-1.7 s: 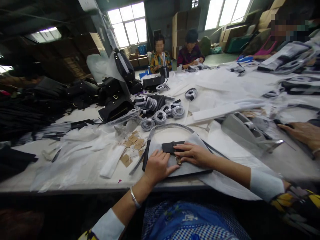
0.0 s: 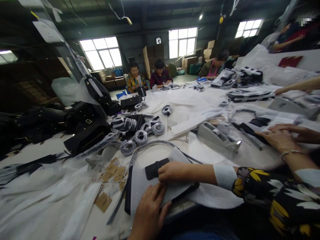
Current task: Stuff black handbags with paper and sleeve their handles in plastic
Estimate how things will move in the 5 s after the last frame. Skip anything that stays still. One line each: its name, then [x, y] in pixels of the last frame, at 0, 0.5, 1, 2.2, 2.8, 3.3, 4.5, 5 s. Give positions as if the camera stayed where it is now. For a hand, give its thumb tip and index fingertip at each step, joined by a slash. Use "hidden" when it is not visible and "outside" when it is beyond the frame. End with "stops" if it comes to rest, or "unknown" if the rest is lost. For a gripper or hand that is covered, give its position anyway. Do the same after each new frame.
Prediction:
black handbag with white wrap: [161, 183] [161, 180] [162, 182] [156, 181] [160, 182] [161, 183] [157, 171] [157, 176]
flat white foam pad: [190, 124] [187, 125] [183, 129] [156, 179] [160, 182] [164, 181] [150, 173] [154, 172]
long folded white foam strip: hidden hidden hidden hidden hidden [203, 118] [212, 115] [215, 103]
left hand: [169, 202]/[167, 186] [168, 202]/[166, 187] [168, 201]/[166, 187] [169, 203]/[165, 187] [168, 202]/[168, 189] [167, 196]/[169, 179] [147, 192]/[153, 172] [150, 193]/[157, 170]
right hand: [164, 182]/[163, 183] [179, 134]/[174, 131] [188, 120]/[186, 119] [169, 185]/[158, 179] [172, 193]/[161, 187] [187, 182]/[190, 188] [211, 120]/[211, 126] [216, 109]/[212, 102]

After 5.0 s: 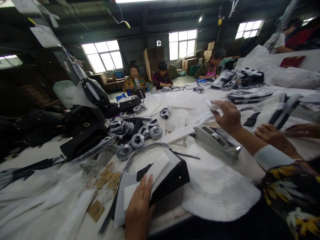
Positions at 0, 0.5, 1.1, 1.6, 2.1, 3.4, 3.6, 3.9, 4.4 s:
black handbag with white wrap: [151, 183] [154, 186] [154, 190] [154, 187] [156, 186] [154, 186] [150, 185] [147, 188] [142, 184]
flat white foam pad: [147, 180] [156, 182] [157, 181] [156, 180] [157, 182] [156, 183] [148, 184] [146, 185] [141, 177]
long folded white foam strip: [213, 107] [228, 195] [200, 206] [170, 204] [165, 204] [157, 211] [155, 210] [151, 213] [156, 188]
left hand: [144, 202]/[151, 178] [151, 201]/[158, 181] [154, 199]/[159, 179] [157, 201]/[159, 179] [157, 203]/[161, 183] [159, 200]/[166, 185] [152, 200]/[159, 183] [158, 205]/[157, 184] [144, 196]/[147, 177]
right hand: [214, 112]/[210, 105] [269, 165]/[256, 159] [240, 191]/[231, 178] [193, 192]/[193, 183] [192, 197]/[184, 183] [180, 215]/[180, 210] [174, 221]/[176, 215] [172, 221]/[174, 218] [184, 200]/[179, 188]

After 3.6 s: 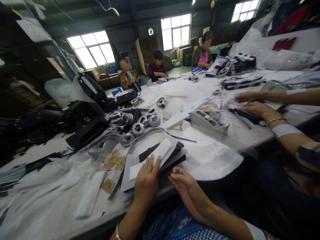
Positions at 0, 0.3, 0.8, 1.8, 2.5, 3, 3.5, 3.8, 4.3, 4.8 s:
black handbag with white wrap: [153, 160] [150, 163] [146, 159] [144, 158] [144, 157] [152, 161] [155, 161] [154, 161] [152, 162] [150, 162]
flat white foam pad: [151, 159] [149, 160] [144, 155] [141, 153] [141, 153] [153, 159] [154, 161] stops
long folded white foam strip: [158, 175] [155, 177] [157, 160] [156, 154] [157, 153] hidden hidden hidden hidden hidden
clear tape piece: hidden hidden hidden hidden hidden hidden hidden hidden [165, 139] [169, 164]
left hand: [155, 171]/[160, 158] [160, 175]/[158, 158] [148, 169]/[149, 153] [146, 168]/[144, 150] [146, 168]/[146, 151] [157, 170]/[161, 159] [156, 173]/[162, 164] [154, 174]/[160, 165] [154, 173]/[160, 165] [157, 173]/[160, 165]
right hand: [173, 177]/[174, 174] [171, 176]/[172, 175] [181, 168]/[177, 160] [178, 172]/[172, 174] unknown

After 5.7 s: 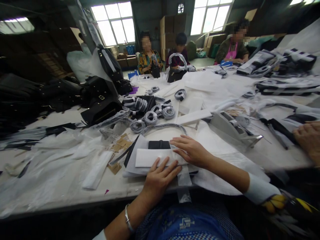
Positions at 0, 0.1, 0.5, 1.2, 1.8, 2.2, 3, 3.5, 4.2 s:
clear tape piece: [182, 165] [183, 166] [183, 166] [183, 165] [183, 164] [182, 160] [181, 158] [182, 158] hidden
clear tape piece: [184, 195] [184, 195] [184, 195] [184, 195] [184, 195] [184, 195] [184, 195] [184, 198] [181, 159]
left hand: [173, 175]/[181, 168] [174, 175]/[181, 169] [174, 176]/[181, 168] [174, 175]/[181, 165] [179, 179]/[181, 163] [177, 173]/[181, 164] [177, 172]/[181, 165] stops
right hand: [176, 151]/[171, 146] [171, 151]/[168, 143] [173, 148]/[175, 149] [194, 180]/[183, 178] [192, 180]/[184, 178] [189, 174]/[182, 165] [193, 200]/[182, 192] [191, 206]/[180, 202] [180, 158]/[180, 159]

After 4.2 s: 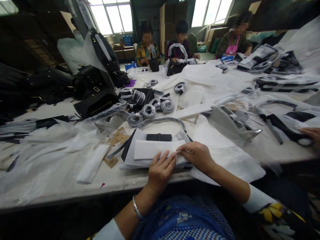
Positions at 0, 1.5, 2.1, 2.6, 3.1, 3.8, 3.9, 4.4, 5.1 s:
clear tape piece: hidden hidden hidden [256, 139] [255, 143] [177, 152] [177, 153] [177, 151] [179, 146]
right hand: [178, 151]/[178, 152] [241, 117]/[246, 123] unknown

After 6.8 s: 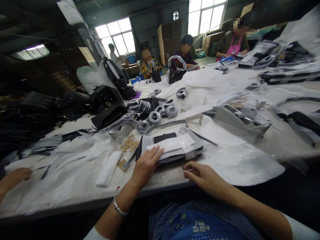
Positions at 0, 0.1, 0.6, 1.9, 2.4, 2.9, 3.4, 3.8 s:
black handbag with white wrap: [169, 147] [169, 147] [170, 142] [168, 145] [169, 143] [168, 141] [167, 138] [167, 138]
flat white foam pad: [170, 145] [171, 145] [172, 136] [168, 140] [170, 138] [169, 136] [167, 134] [167, 134]
clear tape piece: [187, 146] [187, 147] [187, 133] [186, 131] [186, 132] [185, 130] [183, 127] [182, 127]
right hand: [185, 170]/[185, 171] [181, 172]/[183, 172] [168, 164]/[168, 152] [229, 161]/[218, 155] [217, 149]/[213, 145] [208, 143]/[204, 144] [199, 148]/[196, 141] [203, 138]/[199, 140]

